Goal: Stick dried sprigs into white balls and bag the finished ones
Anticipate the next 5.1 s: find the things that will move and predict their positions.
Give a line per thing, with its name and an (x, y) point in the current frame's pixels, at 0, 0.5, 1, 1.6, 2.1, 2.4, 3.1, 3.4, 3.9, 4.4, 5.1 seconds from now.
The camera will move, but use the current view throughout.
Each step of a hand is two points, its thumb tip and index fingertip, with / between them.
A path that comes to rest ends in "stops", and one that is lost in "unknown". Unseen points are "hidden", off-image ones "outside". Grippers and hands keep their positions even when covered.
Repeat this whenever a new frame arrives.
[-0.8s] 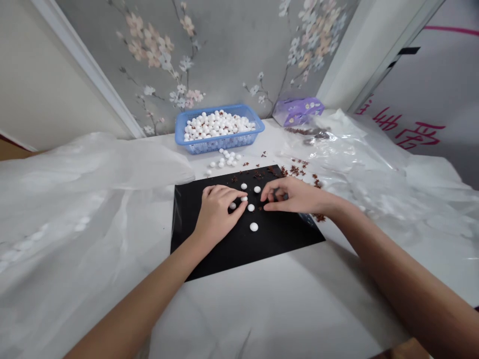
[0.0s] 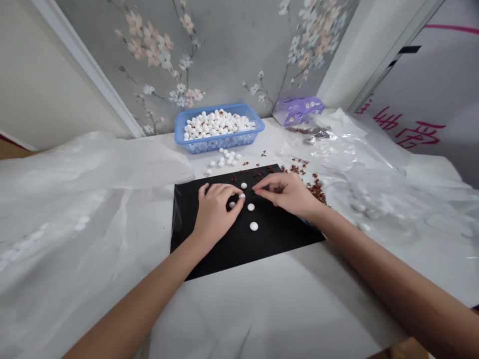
white ball: (244, 185) (244, 185) (244, 185) (244, 185) (244, 185) (244, 185) (244, 185) (247, 200) (247, 199) (247, 199) (245, 203)
white ball: (242, 196) (244, 198) (243, 198) (243, 198) (241, 196) (240, 194) (236, 190) (239, 202) (239, 202) (240, 204) (241, 207)
white ball: hidden hidden hidden hidden hidden hidden hidden hidden (259, 187) (262, 190) (261, 200)
dried brown sprig: (253, 190) (245, 194) (244, 195) (244, 195) hidden hidden hidden hidden hidden hidden hidden
left hand: (241, 198)/(243, 198) (245, 200)/(244, 198) (245, 200)/(243, 199) (246, 200)/(244, 199) (245, 198)/(243, 200) (244, 199)/(243, 199) (240, 192)/(241, 185) (239, 190)/(241, 183) (250, 207)/(250, 177) (247, 199)/(249, 178) (252, 208)/(255, 184)
right hand: (258, 192)/(254, 190) (251, 195)/(243, 192) (251, 199)/(244, 198) (254, 199)/(245, 201) (253, 204)/(242, 202) (252, 204)/(242, 202) (243, 196)/(242, 180) (249, 196)/(244, 198) (264, 175)/(254, 177) (268, 189)/(258, 181) (255, 225)/(250, 194)

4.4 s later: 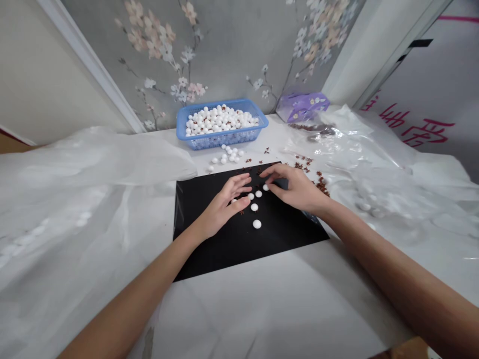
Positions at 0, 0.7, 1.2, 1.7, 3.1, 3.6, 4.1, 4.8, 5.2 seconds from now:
white ball: (257, 223) (257, 223) (257, 234) hidden hidden hidden hidden hidden hidden
white ball: (258, 193) (258, 193) (254, 208) hidden hidden hidden hidden hidden hidden
white ball: (266, 187) (265, 198) (260, 204) hidden hidden hidden hidden hidden hidden
white ball: hidden hidden hidden hidden hidden hidden hidden (222, 158) (211, 168)
left hand: (250, 196)/(252, 175) (256, 205)/(259, 181) (236, 184)/(244, 172) (229, 178)/(235, 171) (203, 178)/(213, 181) (196, 178)/(207, 181) (194, 179)/(204, 182) (195, 178)/(206, 180) (202, 176)/(206, 172)
right hand: (271, 186)/(262, 178) (259, 223)/(253, 191) (249, 253)/(240, 192) (225, 215)/(232, 201) (217, 98)/(223, 99) (230, 207)/(229, 199) (225, 138)/(226, 133) (221, 159)/(225, 163) (213, 169)/(216, 168)

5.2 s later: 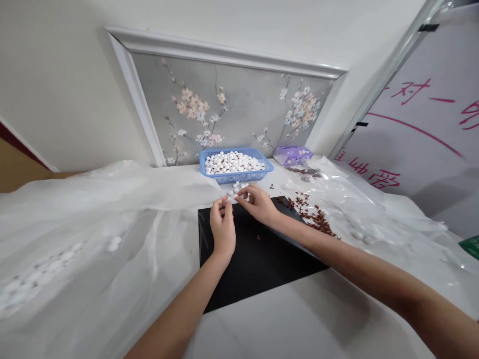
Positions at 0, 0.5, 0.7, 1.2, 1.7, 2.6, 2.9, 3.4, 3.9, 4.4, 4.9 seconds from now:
white ball: (234, 197) (243, 203) (245, 203) (259, 209) (260, 211) (260, 213) (257, 208) hidden hidden hidden hidden
white ball: hidden hidden hidden hidden hidden hidden hidden hidden (249, 192) (253, 207) (250, 205)
dried brown sprig: hidden (259, 233) (258, 231) (265, 208) (264, 210) (262, 212) hidden hidden hidden hidden hidden
left hand: (231, 203)/(232, 200) (245, 202)/(243, 201) (248, 203)/(244, 201) (261, 211)/(258, 207) (261, 213)/(260, 208) (262, 214)/(261, 210) (257, 207)/(257, 206) (239, 202)/(244, 208) (243, 203)/(246, 205) (255, 207)/(253, 204) (252, 205)/(250, 202)
right hand: (237, 198)/(237, 198) (263, 237)/(258, 231) (261, 229)/(258, 232) (267, 206)/(266, 211) (265, 209)/(265, 212) (264, 211)/(263, 212) (258, 213)/(258, 209) (256, 160)/(255, 156) (250, 195)/(250, 195) (280, 198)/(279, 196) (284, 196)/(284, 199)

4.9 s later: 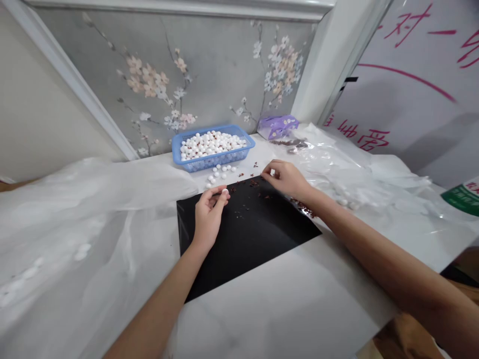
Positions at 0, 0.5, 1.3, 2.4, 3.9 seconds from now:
white ball: (225, 191) (237, 196) (237, 197) (237, 196) (234, 195)
dried brown sprig: (261, 176) (242, 190) (241, 195) stops
left hand: (227, 192)/(226, 188) (241, 199)/(236, 196) (239, 198)/(238, 196) (239, 198)/(238, 195) (236, 197)/(236, 192)
right hand: (263, 175)/(264, 179) (246, 193)/(242, 195) (245, 197)/(243, 201) (243, 201)/(243, 200) (241, 194)/(245, 198)

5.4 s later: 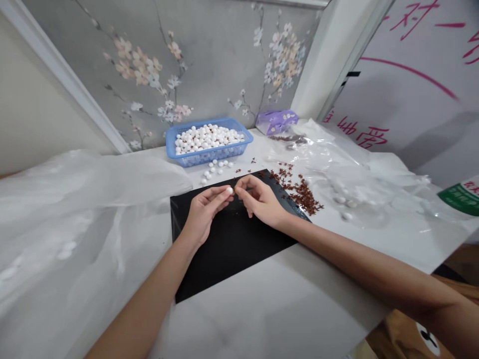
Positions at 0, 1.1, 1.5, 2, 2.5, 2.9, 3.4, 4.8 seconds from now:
left hand: (231, 193)/(231, 189) (232, 192)/(234, 190) (233, 194)/(236, 193) (235, 197)/(237, 195) (233, 195)/(235, 192) (233, 194)/(235, 193) (234, 197)/(238, 197) (225, 193)/(234, 191)
right hand: (236, 190)/(238, 190) (238, 198)/(236, 192) (240, 199)/(238, 197) (239, 200)/(246, 201) (235, 198)/(241, 197) (238, 198)/(238, 200) (238, 202)/(238, 205) (230, 162)/(234, 162)

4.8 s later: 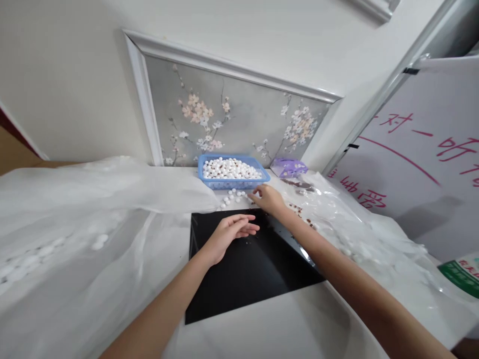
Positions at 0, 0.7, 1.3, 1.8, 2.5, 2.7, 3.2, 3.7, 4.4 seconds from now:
white ball: (249, 194) (242, 212) stops
left hand: (250, 218)/(256, 218) (245, 212)/(244, 209) (244, 212)/(244, 210) (245, 211)/(243, 209) (242, 209)/(241, 211) (242, 209)/(241, 212) (240, 209)/(239, 212) (243, 210)/(243, 214) (243, 209)/(242, 213)
right hand: (251, 192)/(254, 193) (245, 214)/(244, 211) (252, 208)/(251, 209) (249, 201)/(248, 203) (245, 215)/(239, 210) (245, 215)/(239, 211) (244, 214)/(237, 212) (240, 217)/(244, 213) (244, 212)/(243, 208)

